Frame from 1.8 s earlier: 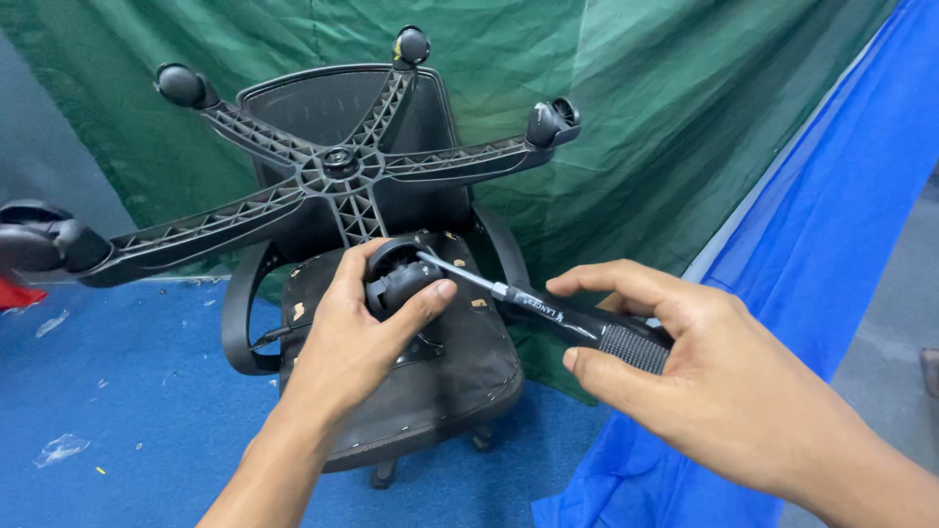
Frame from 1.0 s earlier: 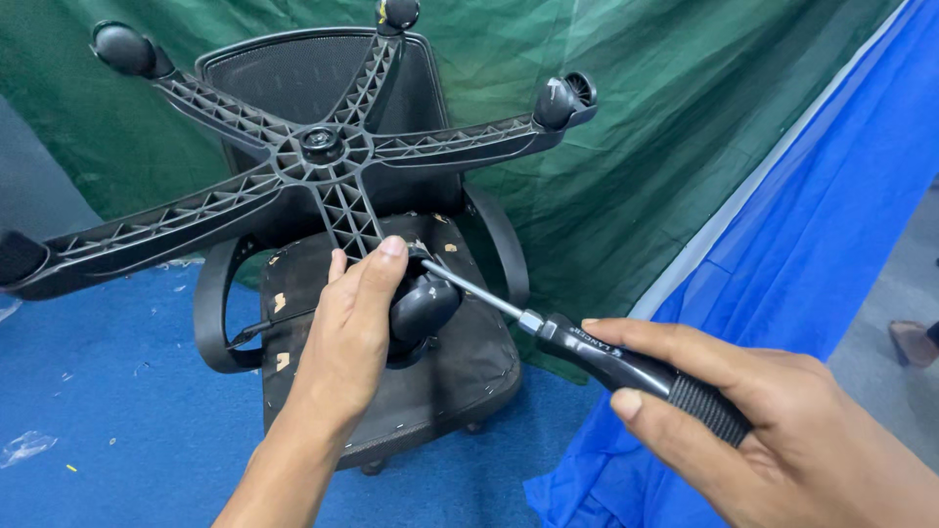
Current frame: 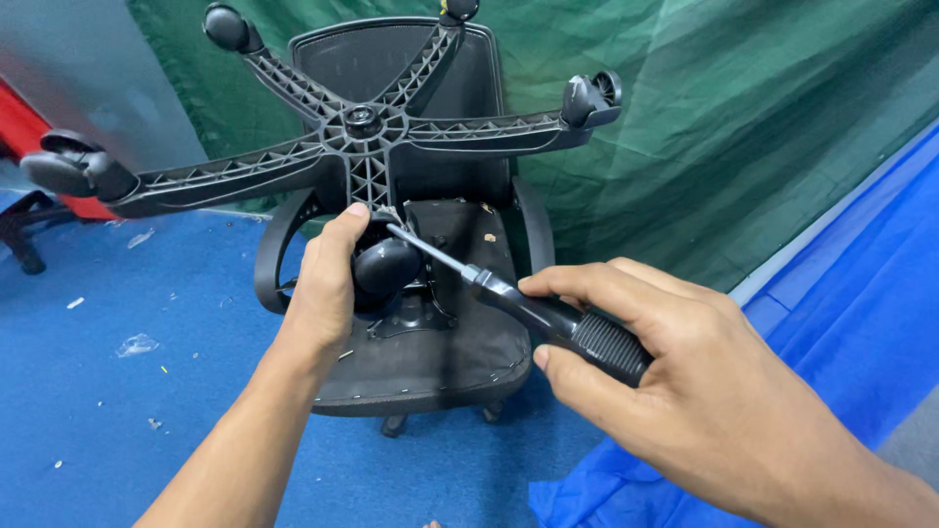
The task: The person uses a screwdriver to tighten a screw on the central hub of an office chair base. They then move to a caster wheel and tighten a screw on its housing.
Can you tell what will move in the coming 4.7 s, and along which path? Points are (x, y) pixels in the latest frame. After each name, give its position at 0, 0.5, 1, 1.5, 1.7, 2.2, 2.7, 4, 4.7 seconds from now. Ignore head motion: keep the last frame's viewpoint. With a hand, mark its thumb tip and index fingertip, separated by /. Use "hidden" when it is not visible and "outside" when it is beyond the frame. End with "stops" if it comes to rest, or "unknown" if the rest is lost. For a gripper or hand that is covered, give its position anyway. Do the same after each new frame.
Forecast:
black-handled screwdriver: (528, 308) (577, 290) (576, 282) (584, 271) (598, 267) (601, 253) (594, 264) (679, 264) (650, 242)
black five-leg chair base with casters: (362, 126) (346, 127) (357, 104) (384, 100) (388, 97) (365, 98) (339, 110) (351, 102) (365, 91)
left hand: (353, 205)/(398, 235) (341, 193)/(412, 212) (393, 177)/(438, 210) (408, 180)/(453, 210) (411, 178)/(458, 208) (414, 178)/(456, 214) (413, 180)/(450, 207) (478, 247)/(458, 194) (482, 208)/(458, 191)
right hand: (542, 360)/(531, 278) (620, 315)/(595, 267) (620, 315)/(609, 266) (623, 314)/(598, 266) (631, 327)/(614, 243) (638, 293)/(631, 227) (616, 293)/(610, 241) (704, 300)/(702, 246) (674, 269)/(668, 224)

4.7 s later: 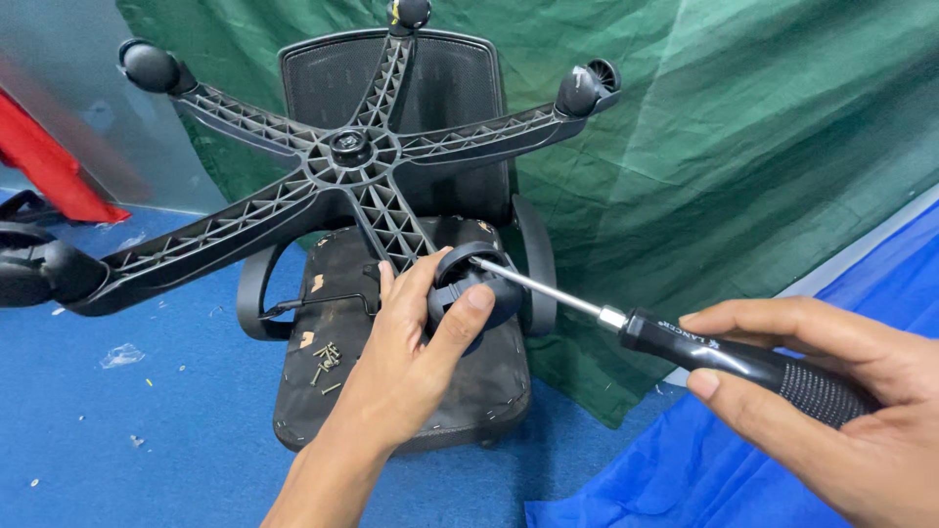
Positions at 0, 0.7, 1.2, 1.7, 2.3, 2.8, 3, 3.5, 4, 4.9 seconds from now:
black-handled screwdriver: (675, 343) (649, 361) (658, 372) (655, 381) (652, 360) (655, 358) (658, 354) (659, 357) (649, 350) (650, 362)
black five-leg chair base with casters: (351, 153) (346, 166) stops
left hand: (481, 296)/(457, 254) (484, 305)/(469, 272) (484, 307)/(470, 279) stops
right hand: (702, 379)/(697, 326) (668, 402)/(668, 339) (694, 434)/(691, 356) (678, 452)/(705, 347) (688, 417)/(719, 331) (720, 401)/(719, 341) (727, 386)/(736, 328) (702, 381)/(699, 335) (672, 414)/(681, 338) (697, 403)/(688, 346)

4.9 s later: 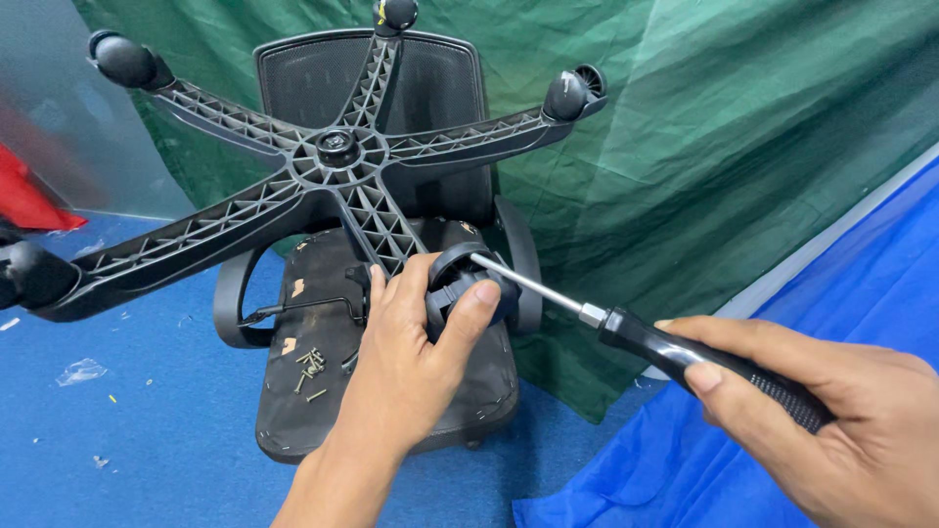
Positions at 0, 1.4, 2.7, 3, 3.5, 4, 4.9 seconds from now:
black-handled screwdriver: (648, 342) (648, 344) (657, 347) (669, 348) (665, 343) (662, 337) (652, 344)
right hand: (696, 378)/(684, 324) (693, 379)/(675, 327) (717, 370)/(696, 318) (696, 426)/(712, 329) (741, 371)/(724, 325) (719, 395)/(720, 327) (693, 368)/(672, 319)

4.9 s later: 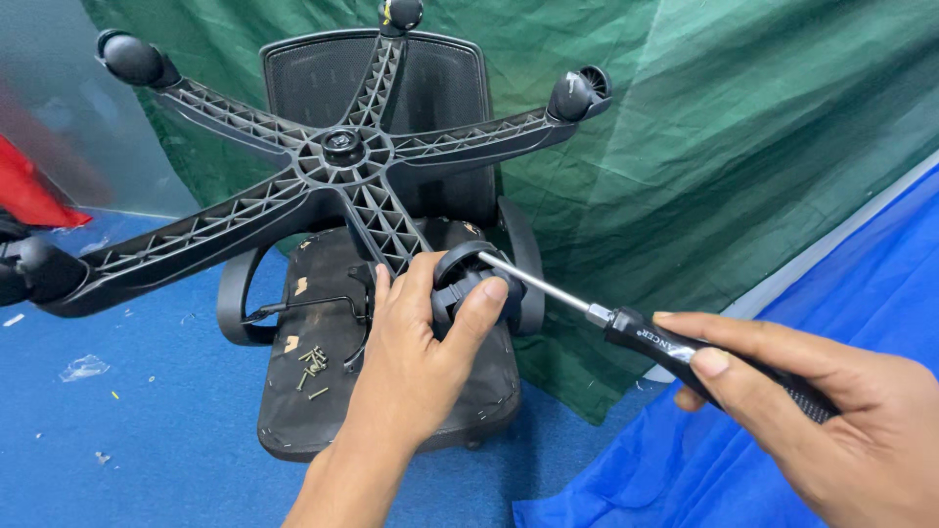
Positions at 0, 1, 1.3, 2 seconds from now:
right hand: (696, 366)/(676, 317) (691, 422)/(674, 321) (697, 383)/(672, 323) (719, 382)/(701, 327)

